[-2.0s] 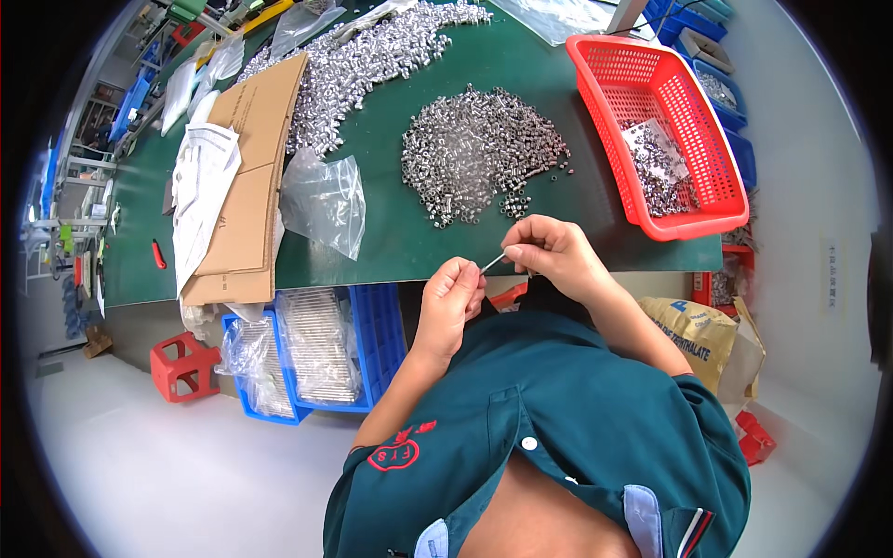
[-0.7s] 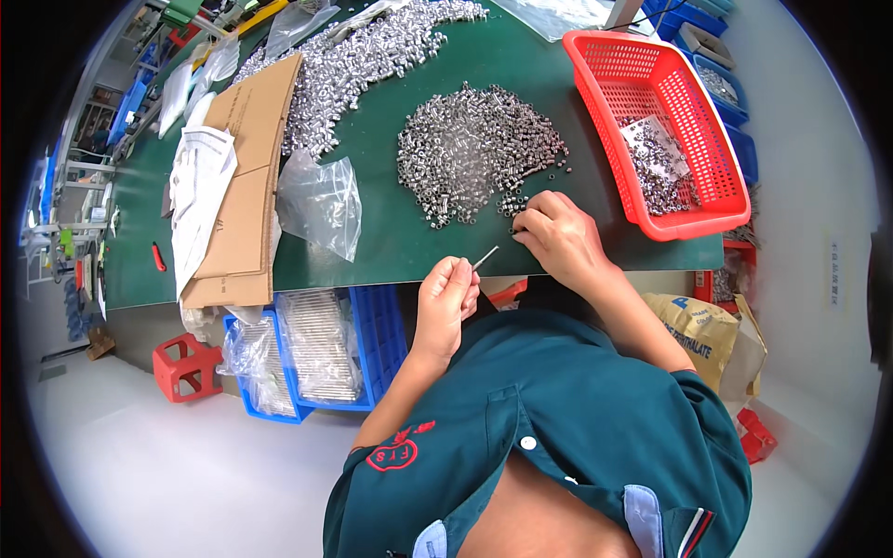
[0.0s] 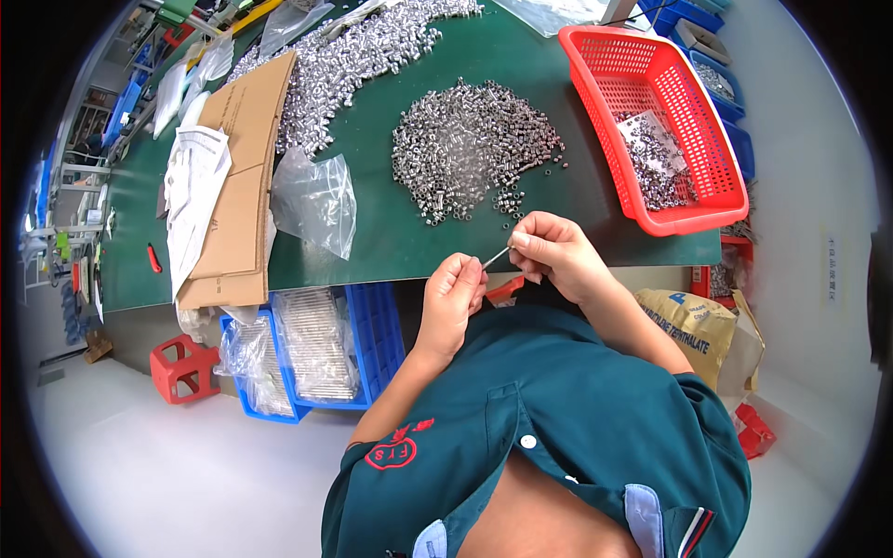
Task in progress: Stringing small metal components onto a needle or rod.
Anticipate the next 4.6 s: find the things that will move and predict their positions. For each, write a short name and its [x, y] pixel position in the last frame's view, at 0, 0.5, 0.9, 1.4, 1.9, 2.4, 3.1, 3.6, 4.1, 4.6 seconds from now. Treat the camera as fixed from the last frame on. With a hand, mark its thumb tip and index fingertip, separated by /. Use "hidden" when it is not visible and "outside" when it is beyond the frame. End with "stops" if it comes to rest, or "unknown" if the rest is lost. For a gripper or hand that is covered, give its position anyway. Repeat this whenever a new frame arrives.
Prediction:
thin metal rod: [494, 258] [497, 263] [491, 260] [490, 272] [474, 258] [478, 258] [501, 265] [490, 257] [491, 256] [497, 259]
left hand: [476, 260]/[481, 279] [479, 265]/[481, 280] [473, 258]/[479, 277] [474, 265]/[474, 289] [454, 259]/[465, 282] [456, 259]/[466, 280] [478, 261]/[484, 283] [468, 257]/[477, 280] [470, 256]/[477, 280] [477, 260]/[484, 280]
right hand: [519, 234]/[519, 244] [517, 240]/[518, 249] [511, 246]/[505, 246] [508, 269]/[505, 261] [520, 239]/[516, 224] [510, 238]/[510, 231] [507, 270]/[504, 258] [533, 231]/[532, 221] [536, 234]/[541, 227] [518, 252]/[516, 246]

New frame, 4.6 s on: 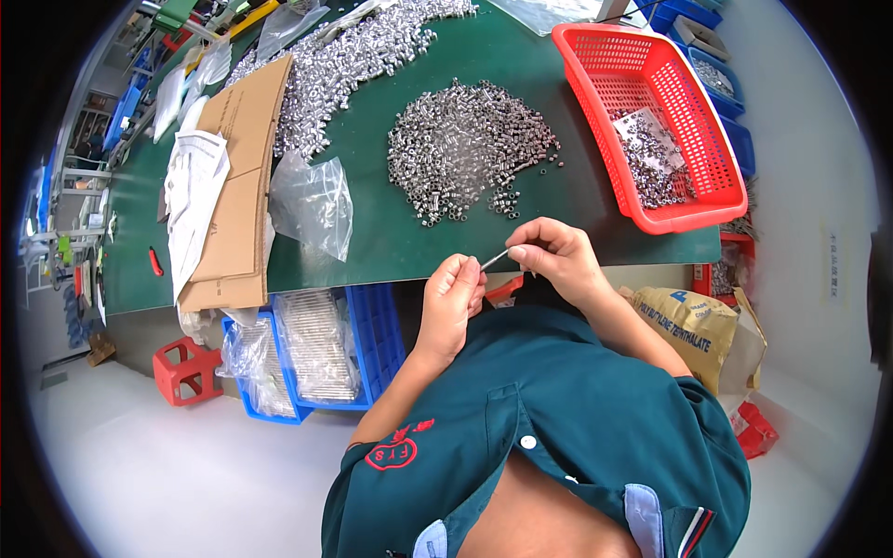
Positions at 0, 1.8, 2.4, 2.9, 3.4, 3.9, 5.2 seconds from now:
right hand: [513, 251]/[511, 246] [528, 224]/[529, 211] [514, 248]/[515, 243] [511, 256]/[509, 250] [503, 257]/[505, 248] [524, 227]/[519, 217] [515, 256]/[510, 248]

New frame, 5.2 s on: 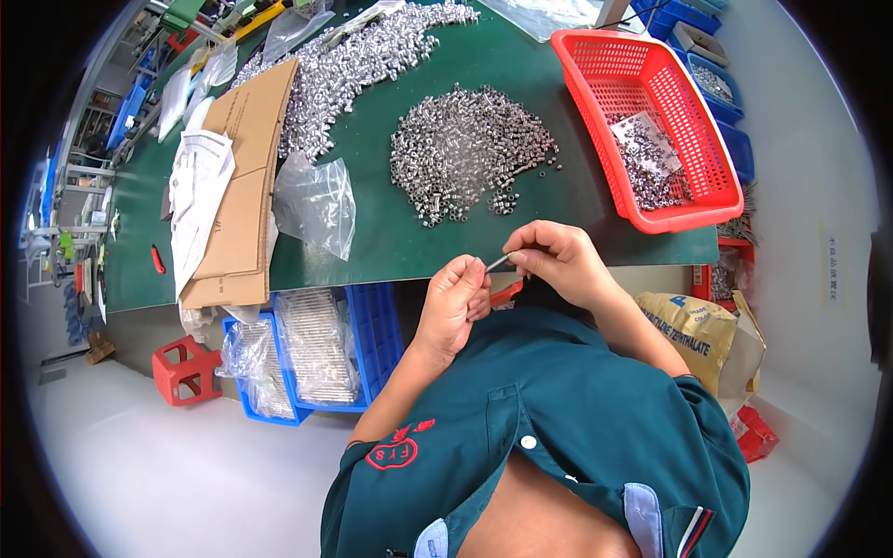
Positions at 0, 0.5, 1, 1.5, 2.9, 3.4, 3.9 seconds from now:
thin metal rod: [497, 264] [567, 212] [618, 165] [470, 214] hidden [462, 251] hidden
left hand: [477, 259]/[481, 283] [551, 199]/[548, 227] [598, 150]/[590, 179] [449, 222]/[459, 242] unknown
right hand: [515, 256]/[511, 249] [586, 226]/[589, 199] [677, 172]/[681, 158] [551, 242]/[550, 227] [516, 231]/[518, 222] [531, 223]/[531, 218] [541, 225]/[539, 212]

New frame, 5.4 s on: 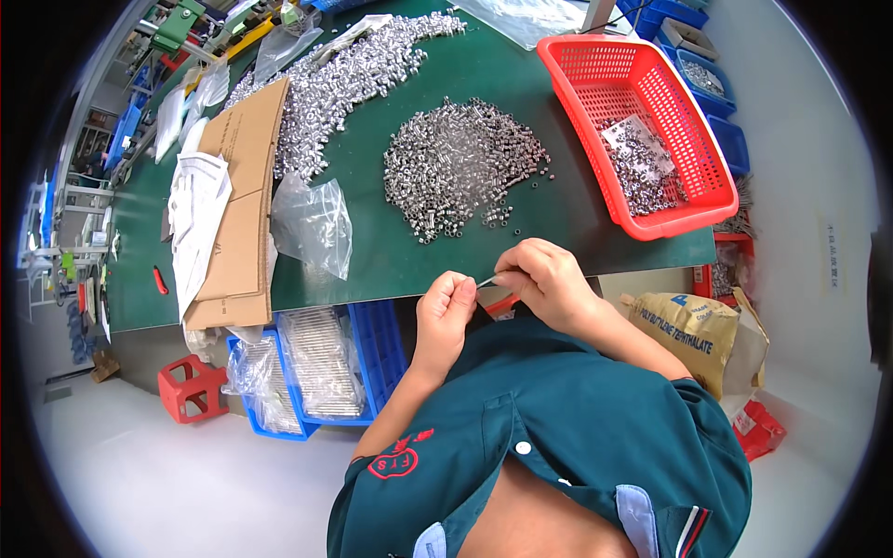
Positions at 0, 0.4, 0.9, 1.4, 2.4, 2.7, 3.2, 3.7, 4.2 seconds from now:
small metal ring: [516, 232] [516, 232] [516, 232] [516, 232] [516, 232] [516, 232] [501, 259] [500, 268] hidden
right hand: [506, 280]/[509, 270] [538, 206]/[540, 193] [525, 224]/[530, 217] [507, 269]/[509, 263] [503, 292]/[501, 279] [535, 239]/[536, 224] [509, 259]/[508, 254] [508, 268]/[509, 262] [512, 277]/[512, 273]

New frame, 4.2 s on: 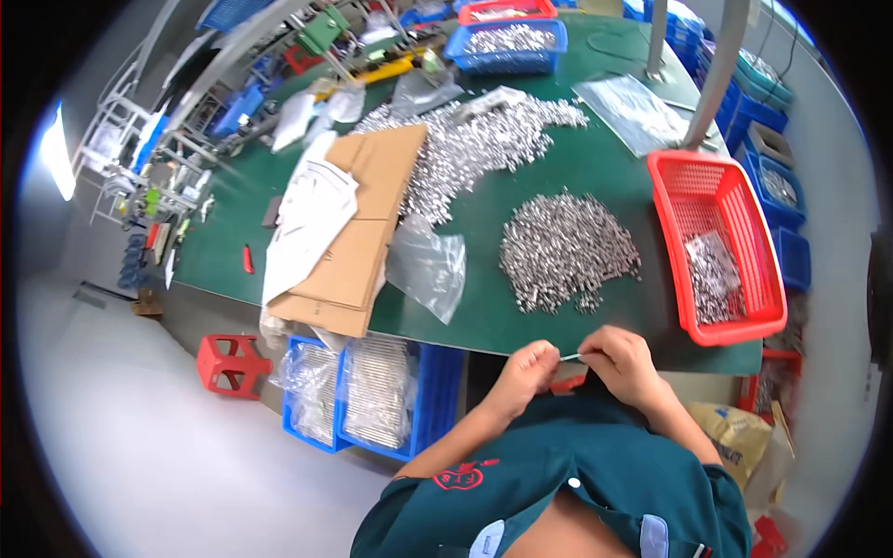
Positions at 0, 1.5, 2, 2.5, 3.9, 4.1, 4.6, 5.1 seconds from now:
thin metal rod: [569, 357] [557, 346] [555, 344] hidden [572, 351] [565, 346] stops
small metal ring: hidden hidden hidden hidden [606, 305] [606, 305] [603, 308] [580, 344]
left hand: [555, 349]/[553, 365] [540, 342]/[541, 363] [539, 341]/[540, 360] unknown
right hand: [587, 353]/[588, 349] [606, 307]/[597, 300] [607, 311]/[608, 304] [607, 312]/[610, 303] [580, 355]/[582, 341] [609, 324]/[613, 311] [608, 314]/[610, 307] [588, 338]/[585, 342]

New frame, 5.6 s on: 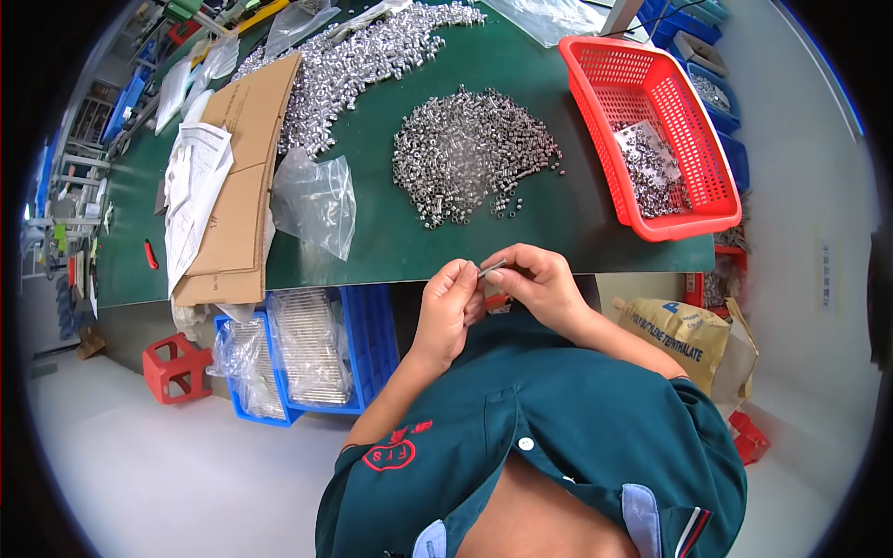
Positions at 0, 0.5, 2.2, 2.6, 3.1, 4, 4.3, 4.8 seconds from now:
right hand: [497, 273]/[489, 266] [532, 215]/[525, 205] [509, 269]/[510, 260] [503, 277]/[504, 264] [813, 453]/[784, 473] [821, 412]/[809, 439] [831, 380]/[825, 403] [533, 226]/[531, 211]

